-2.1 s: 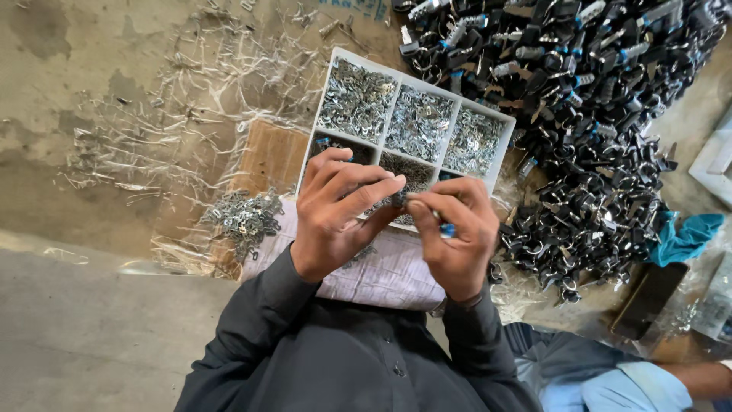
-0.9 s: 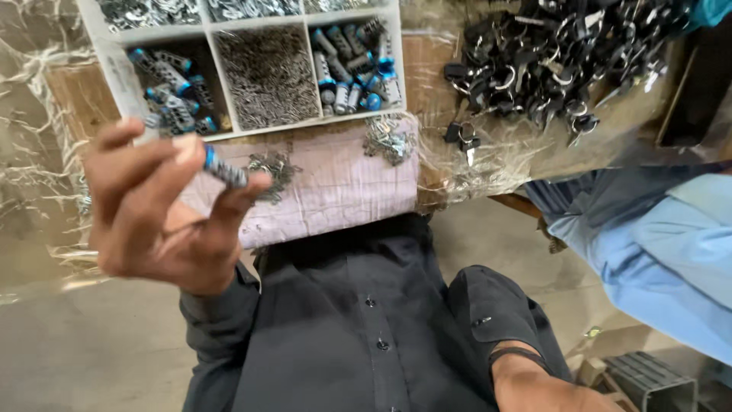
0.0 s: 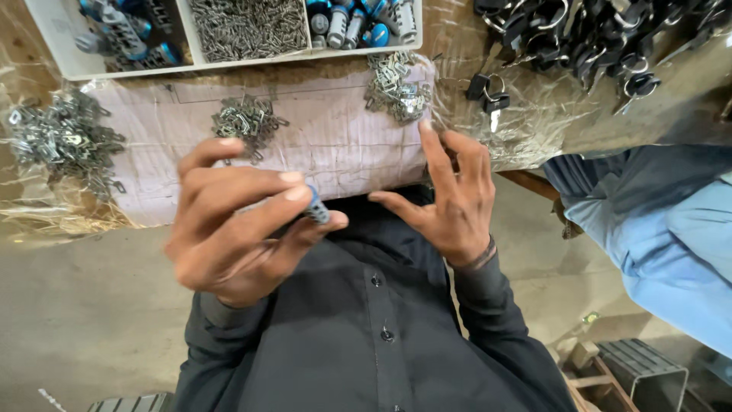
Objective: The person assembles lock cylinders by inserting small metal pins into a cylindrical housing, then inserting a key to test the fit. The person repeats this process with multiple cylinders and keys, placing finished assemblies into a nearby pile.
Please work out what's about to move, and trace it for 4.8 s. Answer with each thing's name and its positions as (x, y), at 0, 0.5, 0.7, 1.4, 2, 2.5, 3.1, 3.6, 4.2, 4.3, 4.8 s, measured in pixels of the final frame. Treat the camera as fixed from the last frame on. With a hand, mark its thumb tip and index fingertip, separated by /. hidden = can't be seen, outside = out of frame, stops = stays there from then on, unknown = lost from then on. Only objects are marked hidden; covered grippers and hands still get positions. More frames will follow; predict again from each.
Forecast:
silver lock cylinder with blue cap: (316, 207) (376, 218) (378, 213) (380, 221) (385, 230) (345, 216) (348, 214) (338, 211) (336, 214) (331, 216) (310, 235)
left hand: (343, 226)/(304, 199) (388, 230)/(375, 203) (390, 226)/(380, 198) (388, 234)/(375, 200) (392, 244)/(385, 211) (361, 244)/(334, 200) (363, 238)/(336, 198) (357, 239)/(328, 195) (350, 232)/(323, 196) (345, 235)/(319, 199) (328, 250)/(292, 218)
right hand: (376, 194)/(431, 126) (409, 187)/(408, 186) (416, 191)/(425, 186) (400, 216)/(417, 217) (404, 213)/(411, 192) (412, 180)/(416, 168) (403, 165)/(409, 160) (419, 208)/(420, 197) (401, 189)/(404, 178) (400, 188)/(399, 176) (403, 203)/(404, 194)

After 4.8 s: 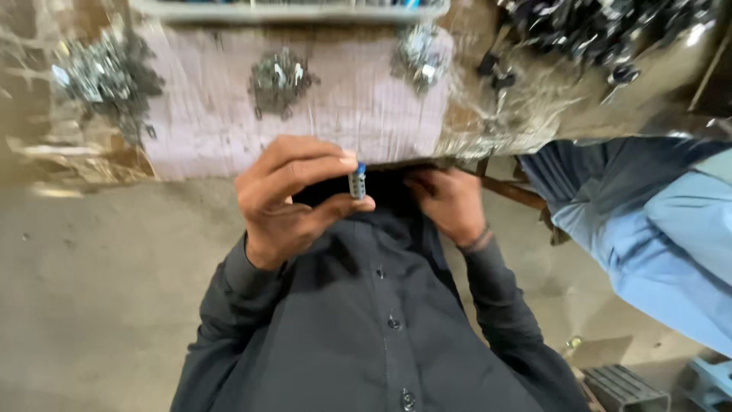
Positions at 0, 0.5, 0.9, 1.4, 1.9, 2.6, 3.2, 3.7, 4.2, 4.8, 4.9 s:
silver lock cylinder with blue cap: (357, 182) (339, 189) (210, 174) (111, 202) (149, 181) (114, 174) (203, 176) (264, 169) (290, 172) (291, 169) (275, 179)
left hand: (369, 200)/(346, 161) (354, 209)/(325, 173) (239, 188)/(175, 161) (158, 208)/(70, 195) (189, 188)/(117, 170) (155, 181)/(73, 168) (229, 186)/(167, 163) (289, 185)/(240, 152) (308, 192)/(269, 150) (306, 187)/(271, 154) (289, 196)/(247, 161)
right hand: (413, 187)/(413, 179) (428, 96)/(444, 79) (304, 186)/(296, 165) (221, 171)/(169, 112) (201, 166)/(165, 127) (220, 171)/(195, 124) (274, 162)/(266, 148) (307, 163)/(306, 149) (314, 163)/(339, 147) (325, 161)/(327, 131) (302, 165)/(304, 131)

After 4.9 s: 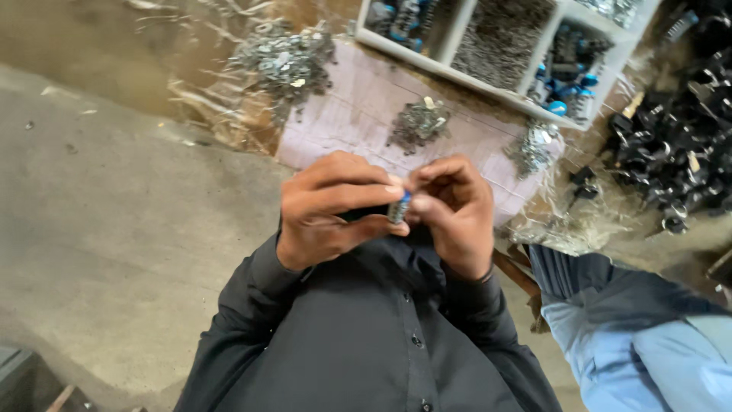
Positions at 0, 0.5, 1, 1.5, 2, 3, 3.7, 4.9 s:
silver lock cylinder with blue cap: (399, 207) (242, 177) (375, 208) (427, 224) (431, 228) (430, 232) (235, 187) (426, 227)
left hand: (398, 224)/(390, 186) (275, 195)/(219, 161) (385, 227)/(370, 188) (432, 243)/(428, 207) (434, 244)/(433, 213) (428, 249)/(427, 214) (266, 208)/(209, 173) (428, 245)/(424, 206)
right hand: (408, 197)/(420, 169) (308, 178)/(304, 139) (422, 201)/(420, 186) (443, 234)/(449, 231) (428, 236)/(440, 233) (434, 232)/(438, 216) (293, 185)/(284, 119) (438, 230)/(448, 225)

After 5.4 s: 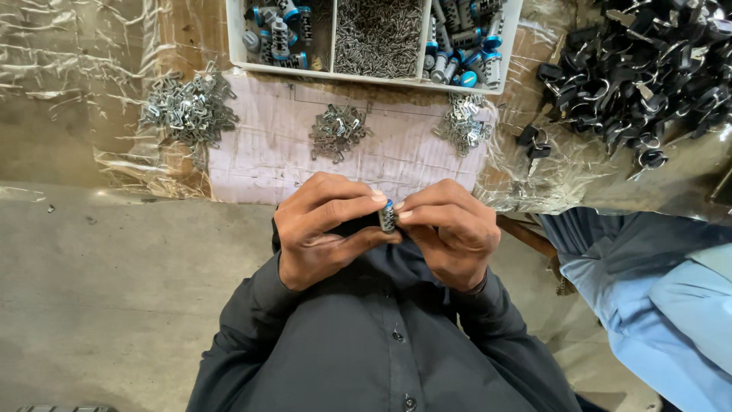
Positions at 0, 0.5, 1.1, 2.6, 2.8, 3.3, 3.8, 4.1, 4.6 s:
silver lock cylinder with blue cap: (387, 216) (365, 206) (376, 205) (403, 207) (406, 208) (408, 216) (406, 209) (423, 217) (417, 185)
left hand: (395, 235)/(378, 200) (379, 227)/(357, 191) (385, 226)/(365, 187) (411, 228)/(396, 188) (413, 229)/(401, 191) (413, 239)/(403, 197) (410, 232)/(401, 193) (424, 233)/(423, 198) (399, 191)/(414, 178)
right hand: (397, 218)/(405, 214) (378, 190)/(391, 156) (396, 228)/(395, 217) (391, 205)/(433, 149) (406, 216)/(406, 198) (419, 230)/(427, 219) (429, 225)/(446, 196) (423, 224)/(429, 197) (516, 148)/(541, 134)

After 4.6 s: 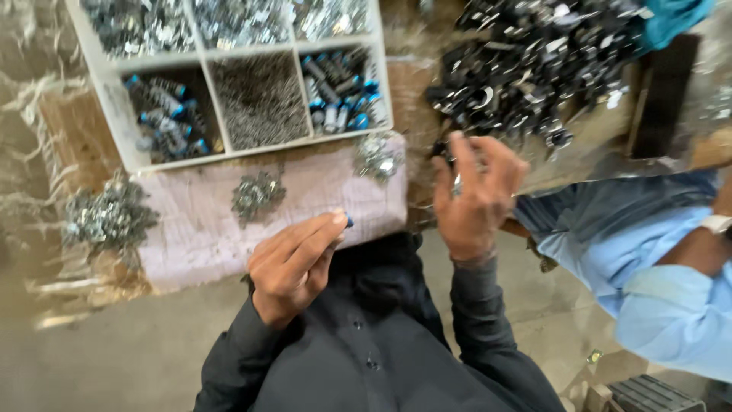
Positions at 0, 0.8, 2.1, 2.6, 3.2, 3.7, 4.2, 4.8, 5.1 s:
silver lock cylinder with blue cap: (345, 223) (371, 222) (364, 228) (365, 230) (351, 229) (240, 237) (305, 224) (322, 230) (328, 230)
pair of black-headed keys on a ring: (447, 154) (395, 216) (396, 219) (390, 227) (380, 221) (406, 200) (355, 200) (350, 193) (350, 193)
left hand: (333, 232)/(339, 219) (362, 232)/(361, 216) (368, 238)/(356, 216) (360, 244)/(358, 220) (354, 246)/(348, 219) (252, 234)/(237, 219) (311, 231)/(296, 211) (325, 240)/(299, 209) (326, 238)/(306, 210)
right hand: (436, 160)/(452, 142) (385, 222)/(386, 209) (390, 226)/(393, 209) (394, 215)/(393, 209) (372, 233)/(382, 213) (407, 198)/(409, 184) (348, 195)/(350, 183) (340, 239)/(329, 228) (347, 238)/(330, 230)

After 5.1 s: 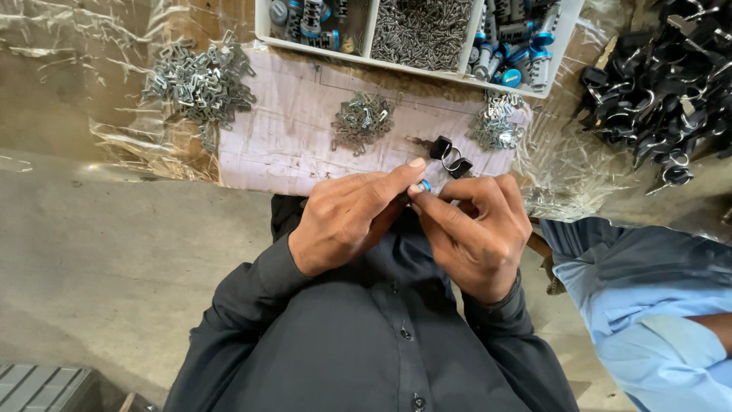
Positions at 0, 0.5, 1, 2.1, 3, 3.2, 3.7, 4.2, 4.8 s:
silver lock cylinder with blue cap: (419, 188) (416, 190) (410, 189) (313, 164) (355, 180) (364, 181) (378, 186) (390, 188) (391, 186)
left hand: (404, 195)/(414, 159) (397, 199)/(413, 171) (391, 195)/(407, 166) (312, 170)/(303, 156) (351, 186)/(346, 171) (356, 185)/(354, 172) (362, 190)/(368, 176) (366, 195)/(378, 177) (367, 189)/(387, 169)
right hand: (423, 201)/(418, 188) (421, 204)/(414, 194) (415, 203)/(404, 193) (351, 202)/(376, 161) (365, 201)/(372, 178) (384, 218)/(386, 214) (385, 207)/(398, 207) (387, 202)/(411, 208) (400, 195)/(433, 177)

